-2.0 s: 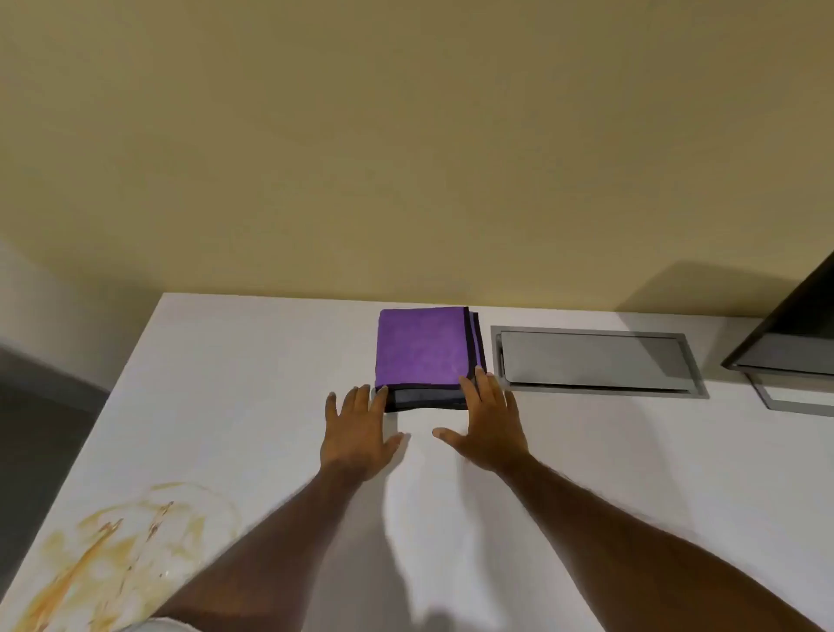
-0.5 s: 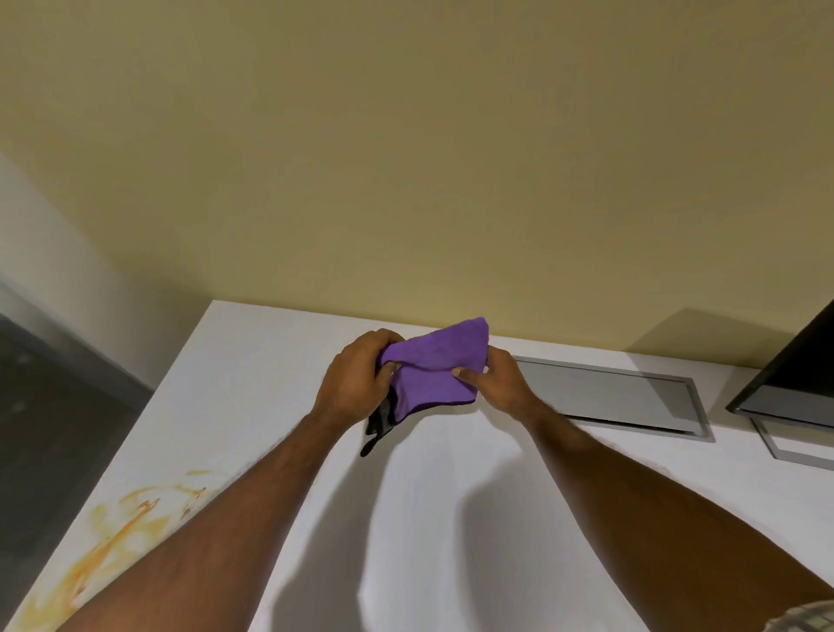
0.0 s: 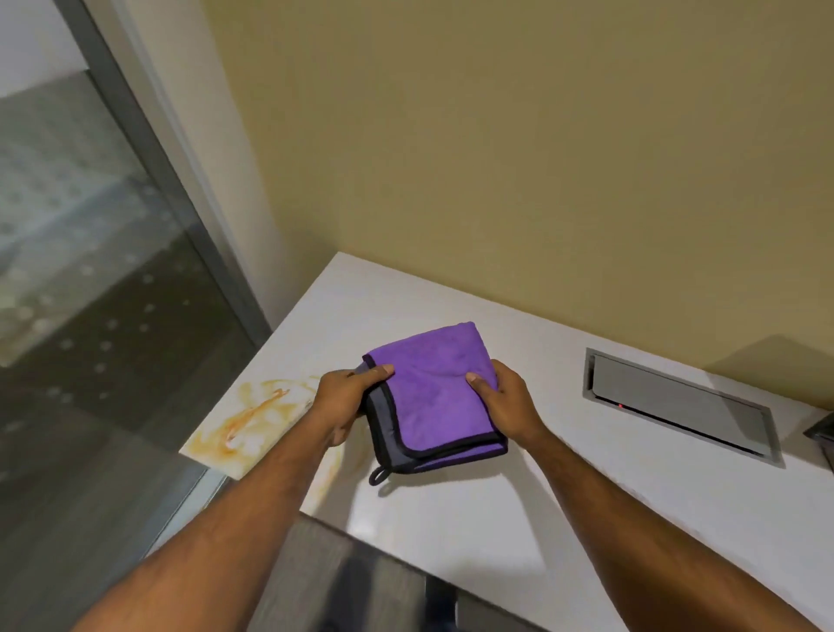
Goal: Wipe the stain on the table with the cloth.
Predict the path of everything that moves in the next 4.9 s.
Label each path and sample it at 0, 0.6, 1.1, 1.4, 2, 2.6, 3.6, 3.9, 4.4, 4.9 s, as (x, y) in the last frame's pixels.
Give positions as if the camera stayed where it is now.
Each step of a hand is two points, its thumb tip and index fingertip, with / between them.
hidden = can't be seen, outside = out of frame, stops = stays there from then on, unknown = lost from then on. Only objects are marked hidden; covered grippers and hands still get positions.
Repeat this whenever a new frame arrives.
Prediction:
purple cloth with black trim: (434, 397) (336, 504) (342, 469) (340, 471) (345, 466) (334, 479) (326, 497) (317, 476) (340, 469) (353, 458)
left hand: (394, 373)/(384, 380) (278, 496)/(272, 493) (260, 491)/(257, 463) (210, 511)/(198, 485) (182, 463)/(169, 453) (176, 480)/(163, 439) (171, 489)/(154, 462) (173, 491)/(156, 460) (177, 479)/(163, 445) (183, 474)/(167, 433)
right hand: (469, 372)/(468, 371) (368, 469)/(371, 457) (365, 443)/(375, 436) (330, 451)/(352, 408) (296, 469)/(316, 439) (297, 483)/(307, 452) (295, 525)/(297, 489) (275, 476)/(294, 449) (301, 455)/(321, 432) (315, 445)/(334, 425)

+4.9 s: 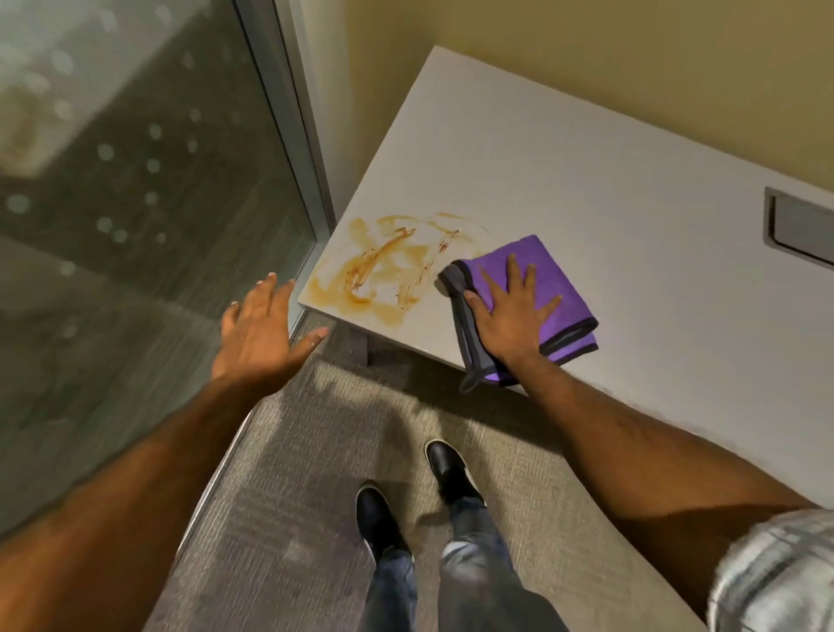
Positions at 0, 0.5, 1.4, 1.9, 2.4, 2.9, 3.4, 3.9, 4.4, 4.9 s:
purple cloth with black trim: (517, 309) (522, 287) (502, 258) (465, 234) (448, 222) (425, 217) (419, 212) (426, 228) (420, 255) (383, 289)
left hand: (325, 325)/(286, 276) (327, 300)/(286, 254) (309, 300)/(268, 278) (305, 376)/(282, 326) (299, 376)/(273, 334) (311, 374)/(279, 335) (302, 382)/(259, 335) (299, 377)/(256, 336) (290, 389)/(252, 357) (277, 397)/(241, 367)
right hand: (467, 295)/(478, 273) (484, 271)/(496, 267) (485, 270)/(475, 236) (444, 249)/(435, 216) (422, 240)/(413, 207) (398, 226)/(391, 204) (380, 231)/(378, 198) (398, 239)/(396, 214) (382, 260)/(386, 234) (344, 299)/(345, 270)

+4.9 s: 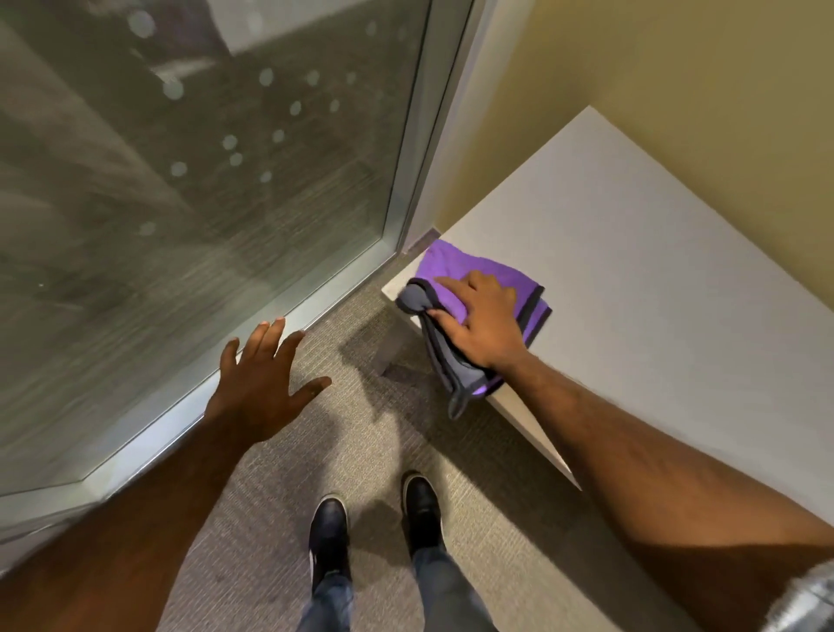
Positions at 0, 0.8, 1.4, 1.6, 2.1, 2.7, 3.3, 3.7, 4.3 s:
purple cloth with black trim: (473, 313) (518, 354) (422, 280) (420, 282) (468, 235) (419, 303) (497, 376) (468, 339) (598, 421)
left hand: (325, 378)/(296, 331) (320, 381)/(292, 341) (344, 394)/(319, 354) (344, 402)/(319, 362) (326, 397)/(302, 369) (325, 393)/(301, 380) (344, 392)/(320, 359) (343, 374)/(313, 346) (393, 353)/(381, 311)
right hand: (433, 307)/(440, 279) (479, 344)/(489, 314) (366, 293)/(386, 269) (370, 295)/(393, 279) (413, 228)/(447, 225) (385, 336)/(371, 316) (477, 422)/(458, 391) (432, 373)/(416, 330) (554, 412)/(566, 374)

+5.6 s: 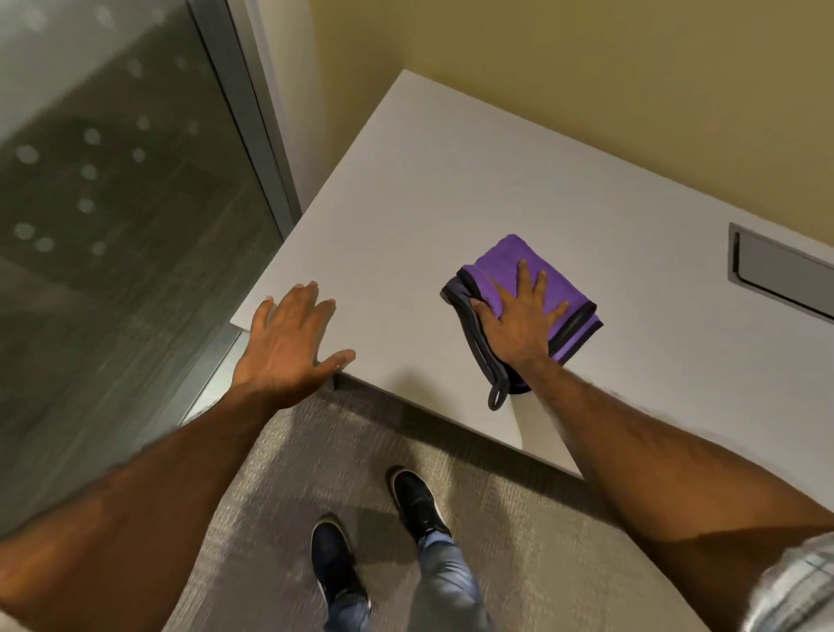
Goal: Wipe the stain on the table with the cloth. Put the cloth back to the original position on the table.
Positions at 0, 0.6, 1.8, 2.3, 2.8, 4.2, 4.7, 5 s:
purple cloth with black trim: (521, 311) (409, 255) (446, 382) (477, 392) (474, 391) (787, 228) (697, 238) (684, 238)
left hand: (352, 344)/(330, 296) (302, 354)/(276, 306) (344, 368)/(336, 338) (449, 367)/(419, 349) (451, 355)/(430, 351) (778, 151)/(756, 145) (673, 184)/(656, 184) (655, 195)/(645, 190)
right hand: (476, 300)/(492, 274) (365, 252)/(377, 227) (409, 400)/(402, 362) (464, 404)/(483, 366) (504, 392)/(546, 391) outside (745, 244)/(748, 243) (730, 242)/(739, 238)

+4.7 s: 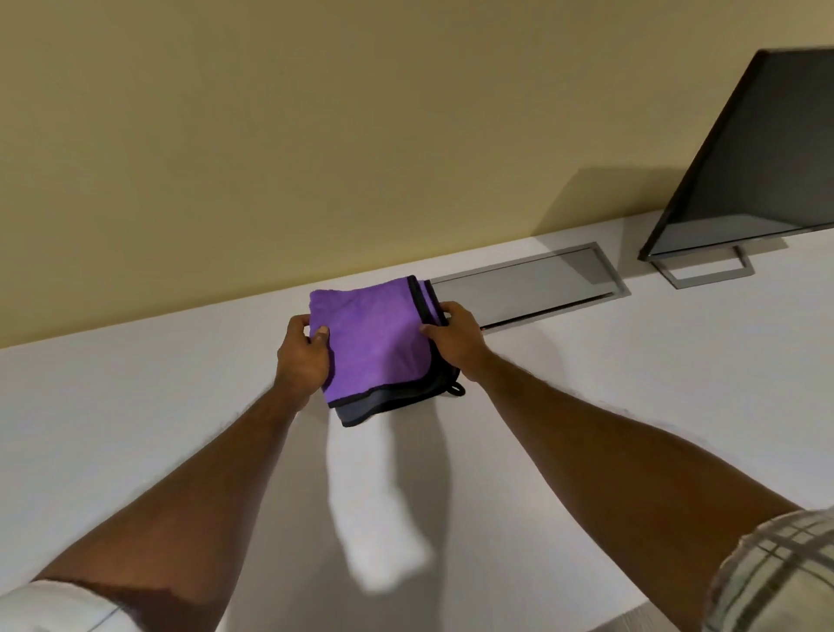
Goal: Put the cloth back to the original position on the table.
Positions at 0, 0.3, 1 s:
left hand: (322, 324)/(315, 321) (329, 322)/(323, 314) (378, 369)/(356, 331)
right hand: (423, 326)/(431, 314) (419, 317)/(428, 302) (384, 359)/(392, 322)

